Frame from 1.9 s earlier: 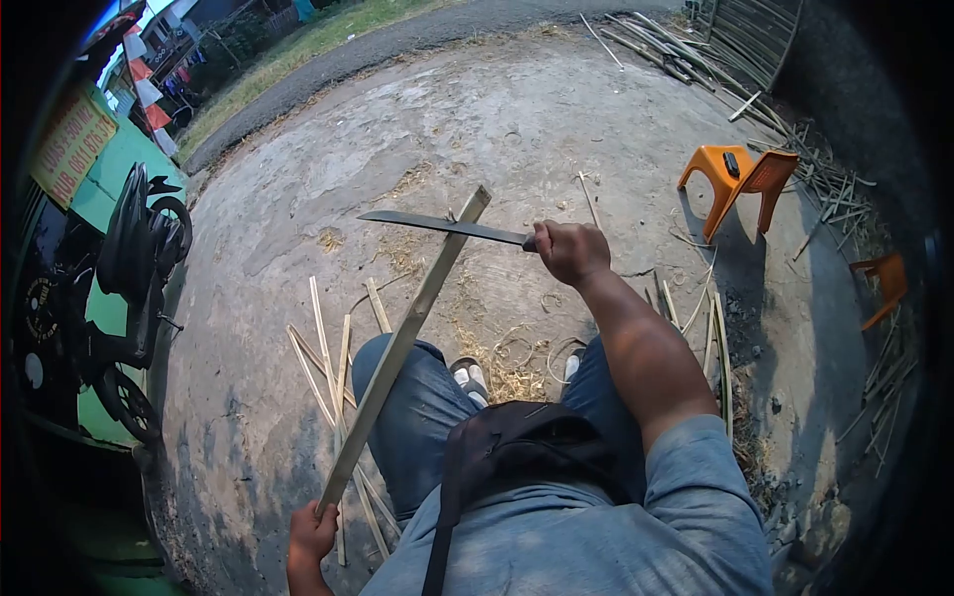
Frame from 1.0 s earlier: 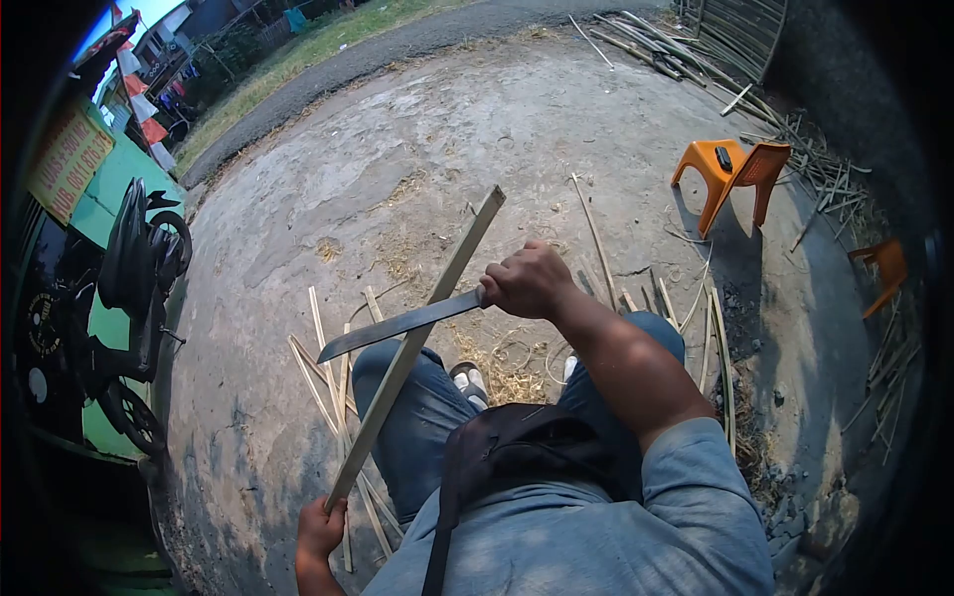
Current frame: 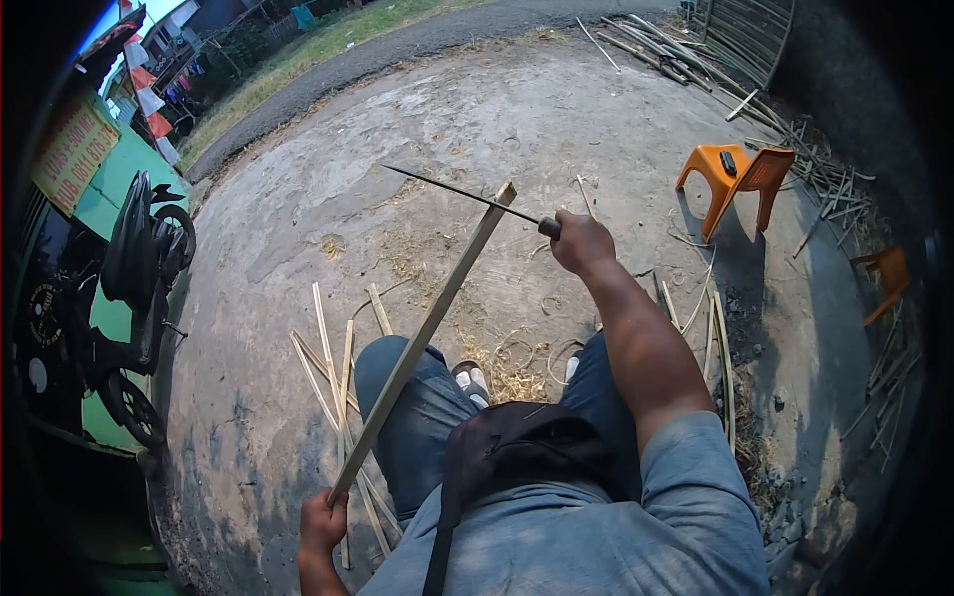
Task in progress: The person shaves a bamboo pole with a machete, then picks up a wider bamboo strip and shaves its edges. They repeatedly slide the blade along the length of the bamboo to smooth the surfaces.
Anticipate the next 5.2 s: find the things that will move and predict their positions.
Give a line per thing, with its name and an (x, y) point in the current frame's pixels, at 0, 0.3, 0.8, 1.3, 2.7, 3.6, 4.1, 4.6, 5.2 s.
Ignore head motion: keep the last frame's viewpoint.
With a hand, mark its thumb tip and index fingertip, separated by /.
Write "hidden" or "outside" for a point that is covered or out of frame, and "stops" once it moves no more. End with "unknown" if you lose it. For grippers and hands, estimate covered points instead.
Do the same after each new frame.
machete: (484, 200) (452, 252) (484, 201) (456, 254) (421, 316) (445, 272) (437, 263) (526, 166) (503, 149)
right hand: (552, 234)/(557, 232) (529, 253)/(531, 251) (560, 230)/(560, 231) (536, 241)/(541, 242) (503, 284)/(506, 281) (525, 250)/(534, 252) (521, 261)/(527, 258) (581, 222)/(584, 220) (557, 214)/(565, 213)

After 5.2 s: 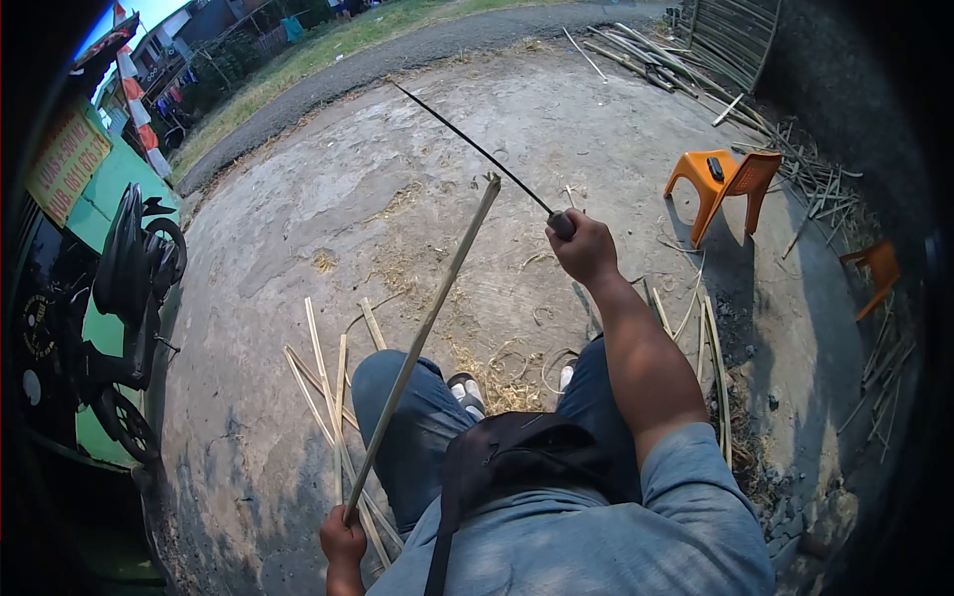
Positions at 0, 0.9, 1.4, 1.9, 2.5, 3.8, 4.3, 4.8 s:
machete: (495, 162) (519, 164) (477, 189) (443, 253) (505, 164) (562, 112) (527, 115) (464, 152)
long split bamboo strip: (416, 347) (414, 343) (408, 345) (408, 346) (405, 352) (382, 228) (276, 63) (301, 25)
left hand: (355, 512)/(351, 514) (356, 512)/(351, 513) (356, 513)/(352, 512) (359, 510)/(348, 515) (358, 516)/(349, 524) (337, 438)/(351, 447) (289, 284)/(322, 267) (400, 244)/(436, 209)
right hand: (549, 226)/(557, 225) (568, 225)/(576, 224) (547, 224)/(556, 230) (525, 246)/(533, 245) (548, 230)/(558, 226) (554, 214)/(572, 199) (530, 230)/(527, 220) (471, 311)/(481, 254)

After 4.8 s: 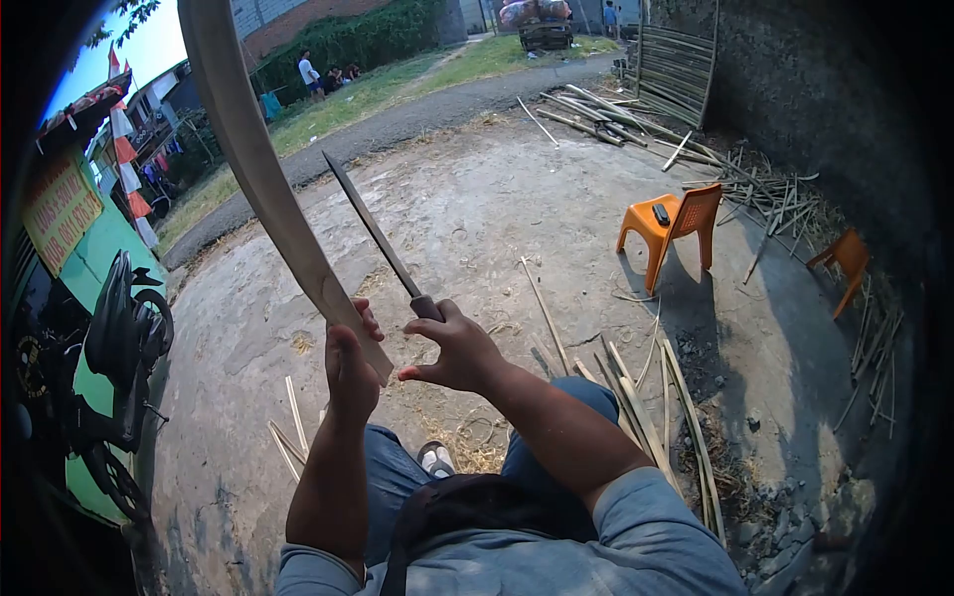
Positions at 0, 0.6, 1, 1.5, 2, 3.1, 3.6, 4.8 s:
machete: (388, 250) (368, 280) (395, 275) (410, 267) (409, 253) (378, 262) (362, 379) (349, 401)
long split bamboo strip: (253, 164) (252, 163) (217, 249) (226, 274) (215, 367) (379, 419) (368, 391) (373, 361)
left hand: (331, 329)/(365, 300) (365, 343)/(381, 310) (382, 353)/(390, 317) (401, 438)/(379, 412) (165, 417)/(140, 347) (352, 526)/(340, 530) (356, 489)/(349, 499) (361, 468)/(353, 477)
right hand: (403, 379)/(408, 332) (410, 395)/(411, 361) (419, 371)/(428, 351) (428, 362)/(446, 347) (443, 351)/(452, 334) (453, 324)/(438, 289) (433, 382)/(417, 361) (425, 387)/(431, 383)

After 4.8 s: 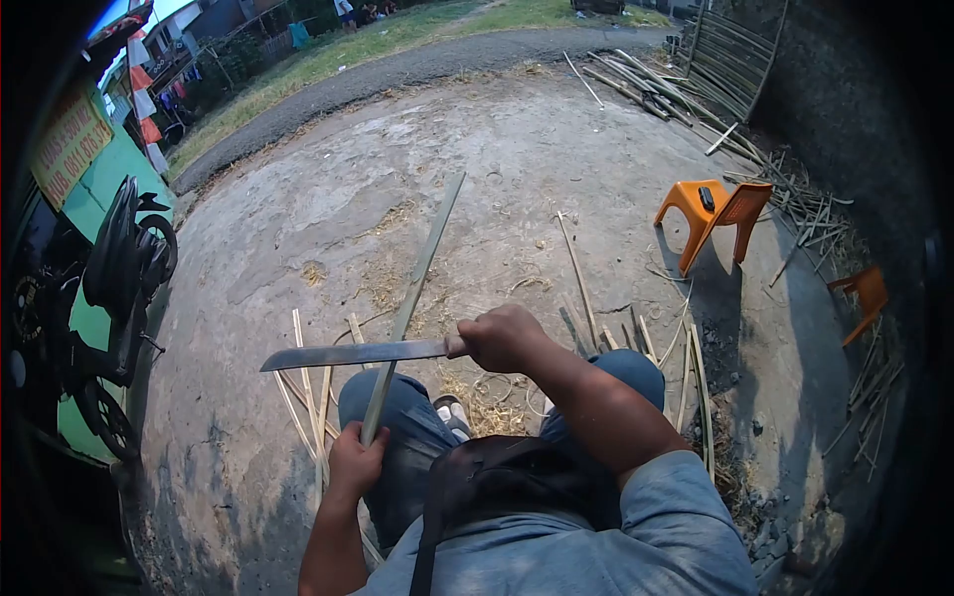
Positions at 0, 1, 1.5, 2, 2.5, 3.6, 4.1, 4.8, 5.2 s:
machete: (379, 352) (387, 320) (392, 310) (402, 271) (426, 235) (388, 300) (379, 345) (383, 346) (384, 296)
right hand: (470, 343)/(477, 339) (475, 332)/(480, 328) (476, 326)/(478, 322) (487, 303)/(488, 300) (500, 285)/(501, 284) (480, 310)/(484, 308) (472, 335)/(476, 331) (476, 331)/(479, 327) (477, 322)/(481, 319)

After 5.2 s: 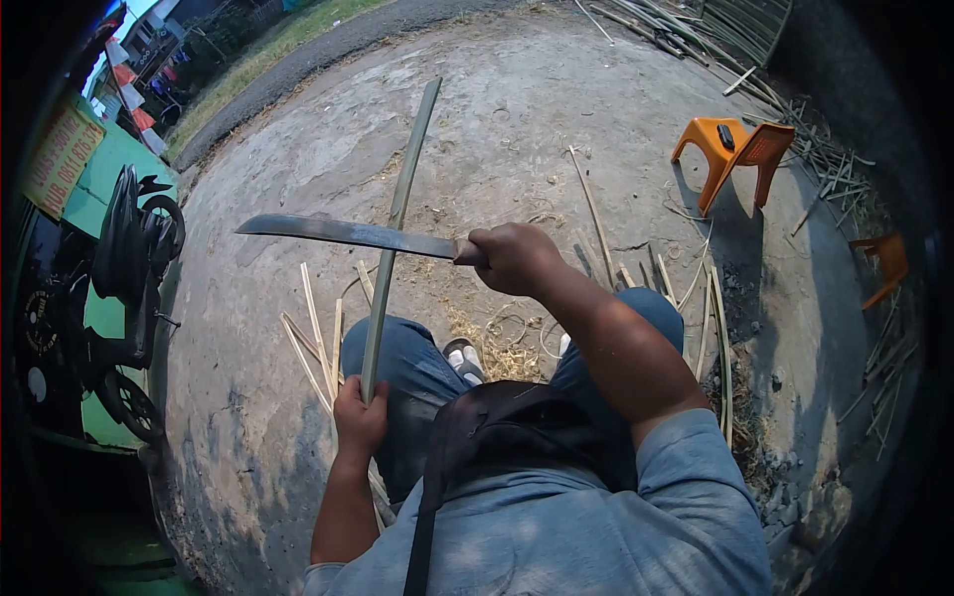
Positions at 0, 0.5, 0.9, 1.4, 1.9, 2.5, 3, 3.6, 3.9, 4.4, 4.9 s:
machete: (376, 237) (403, 195) (392, 224) (393, 216) (386, 278) (381, 286) (381, 262) (379, 258) (371, 290) (377, 295) (371, 327)
long split bamboo strip: (394, 235) (404, 241) (408, 244) (406, 244) (411, 244) (408, 245) (406, 240) (412, 245) (404, 242) (410, 245) (413, 247)
right hand: (478, 259)/(482, 256) (491, 235)/(493, 232) (492, 245)/(493, 243) (491, 242)/(490, 240) (485, 267)/(487, 261) (480, 268)/(482, 264) (485, 267)/(485, 265) (479, 270)/(482, 267) (471, 275)/(482, 267) (476, 262)/(483, 259) (457, 290)/(467, 287)

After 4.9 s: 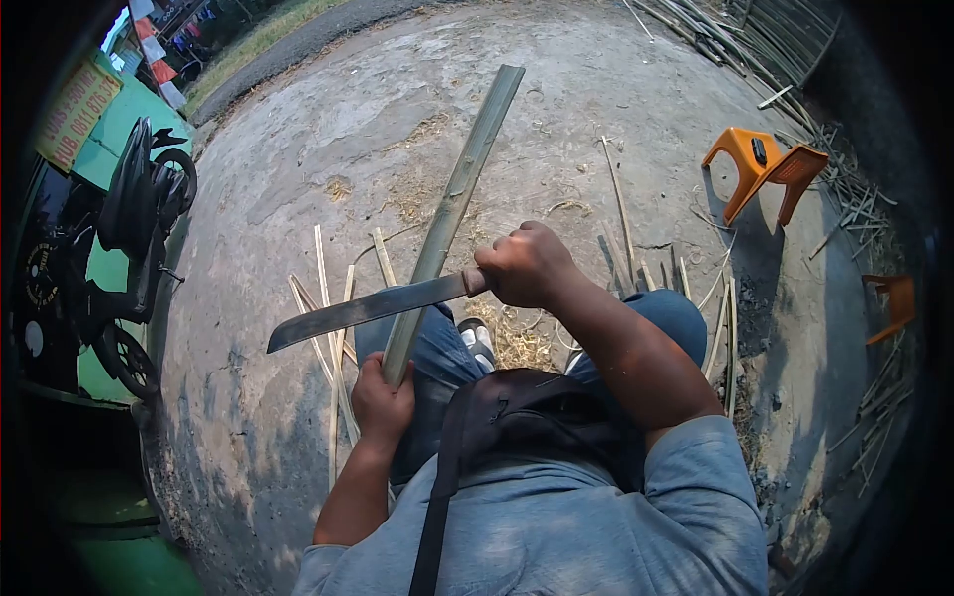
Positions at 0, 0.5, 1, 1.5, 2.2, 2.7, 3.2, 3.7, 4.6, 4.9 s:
machete: (394, 301) (385, 308) (393, 277) (459, 153) (462, 143) (457, 142) (415, 268) (463, 134) (407, 239) (452, 151)
right hand: (490, 271)/(501, 269) (484, 281)/(491, 279) (495, 264)/(506, 260) (542, 209)/(544, 205) (543, 209)/(541, 205) (553, 196)/(549, 194) (520, 253)/(524, 247) (551, 204)/(554, 201) (522, 248)/(523, 242) (551, 199)/(556, 199)

